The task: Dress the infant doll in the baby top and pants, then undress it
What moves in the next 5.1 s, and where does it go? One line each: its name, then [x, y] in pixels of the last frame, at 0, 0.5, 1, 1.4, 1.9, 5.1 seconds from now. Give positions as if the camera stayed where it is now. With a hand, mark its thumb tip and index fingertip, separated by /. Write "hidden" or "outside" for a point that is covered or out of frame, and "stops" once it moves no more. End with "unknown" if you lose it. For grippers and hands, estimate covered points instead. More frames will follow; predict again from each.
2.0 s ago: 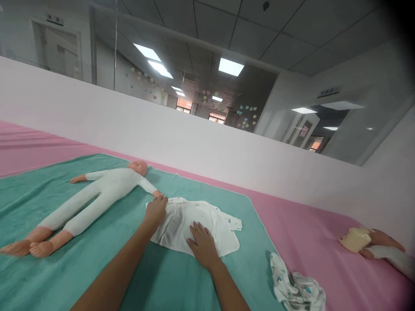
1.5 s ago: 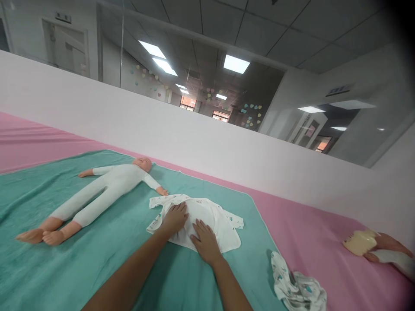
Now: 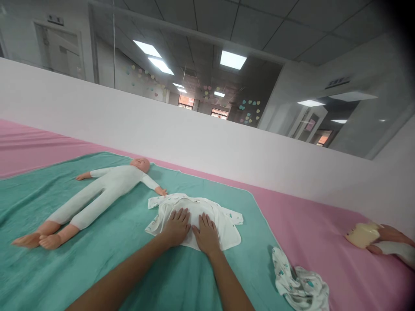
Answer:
infant doll with white body: [114, 183] [114, 183] [114, 183] [114, 183] [114, 183] [197, 225]
white patterned baby top: [195, 219] [194, 219] [194, 220] [196, 220] [196, 220] [176, 204]
right hand: [194, 225]/[199, 215] [195, 209]/[203, 202] [193, 208]/[195, 200] [191, 204]/[195, 198] [193, 210]/[202, 204] [210, 210]/[213, 217]

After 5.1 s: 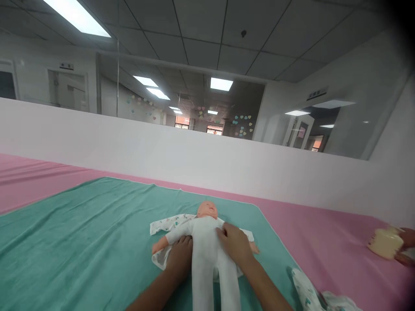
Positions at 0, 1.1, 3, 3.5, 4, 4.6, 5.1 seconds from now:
infant doll with white body: [206, 249] [216, 245] [216, 249] [208, 247] [203, 242] [195, 235] [196, 235]
white patterned baby top: [182, 226] [176, 225] [188, 227] [185, 225] [185, 219] [183, 219] [185, 216]
left hand: [195, 251]/[198, 243] [183, 227]/[186, 227] [192, 227]/[196, 225] [193, 214]/[197, 213] [199, 207]/[202, 210] [177, 225]/[177, 225] [185, 210]/[190, 208]
right hand: [219, 230]/[222, 238] [208, 230]/[201, 223] [226, 246]/[239, 243] [219, 245]/[228, 238] unknown

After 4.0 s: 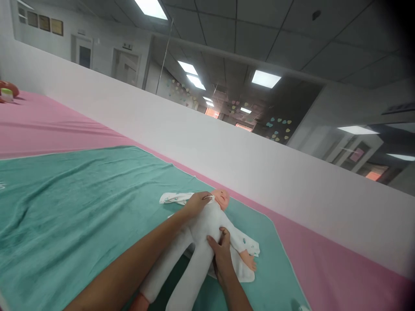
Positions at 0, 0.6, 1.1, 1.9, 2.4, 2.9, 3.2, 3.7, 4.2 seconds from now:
infant doll with white body: [205, 232] [200, 222] [200, 222] [202, 228] [203, 228] [203, 228] [203, 227] [206, 225] [199, 220]
white patterned baby top: [193, 203] [191, 203] [194, 200] [189, 224] [194, 228] [195, 226] [195, 226] [198, 225] [202, 213]
left hand: [210, 197]/[212, 201] [184, 207]/[184, 206] [195, 195]/[200, 194] [206, 211]/[202, 216] [214, 213]/[210, 218] [218, 206]/[215, 211] [213, 207]/[215, 206] [215, 212]/[218, 209] [238, 237]/[241, 236]

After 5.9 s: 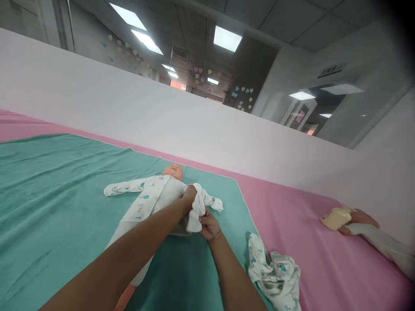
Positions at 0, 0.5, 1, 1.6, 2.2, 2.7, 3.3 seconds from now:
white patterned baby top: hidden [169, 198] [163, 200] [164, 200] [157, 201] [155, 204] [153, 208]
right hand: [198, 219]/[195, 203] [192, 224]/[181, 204] [198, 212]/[190, 202] [190, 213]/[191, 198] [183, 211]/[184, 200] [189, 221]/[184, 221] [175, 225]/[166, 217]

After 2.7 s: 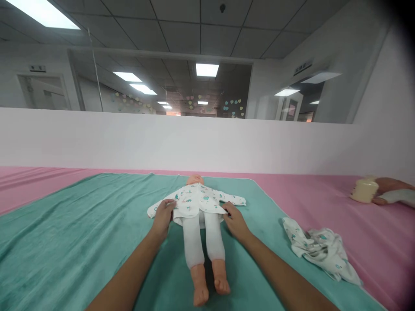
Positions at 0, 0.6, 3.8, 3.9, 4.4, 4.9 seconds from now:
white patterned baby top: [198, 200] [198, 199] [202, 212] stops
white patterned baby pants: [320, 248] [320, 248] outside outside outside outside
left hand: [178, 203]/[175, 202] [192, 212]/[194, 207] outside outside outside outside
right hand: [225, 213]/[221, 214] [216, 216]/[207, 212] unknown

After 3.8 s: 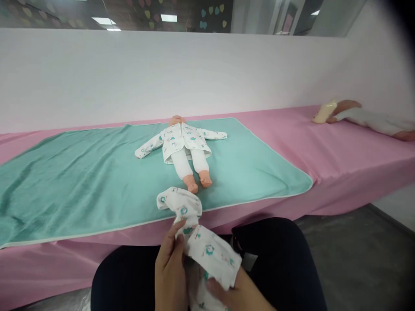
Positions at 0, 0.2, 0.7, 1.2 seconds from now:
white patterned baby pants: [201, 245] [212, 245] [237, 278] [232, 273]
left hand: [185, 236]/[185, 222] [190, 259]/[198, 241] [210, 272]/[223, 251] [204, 265]/[213, 262]
right hand: [214, 279]/[204, 263] [231, 257]/[221, 251] [228, 253]/[232, 272] [229, 249]/[237, 263]

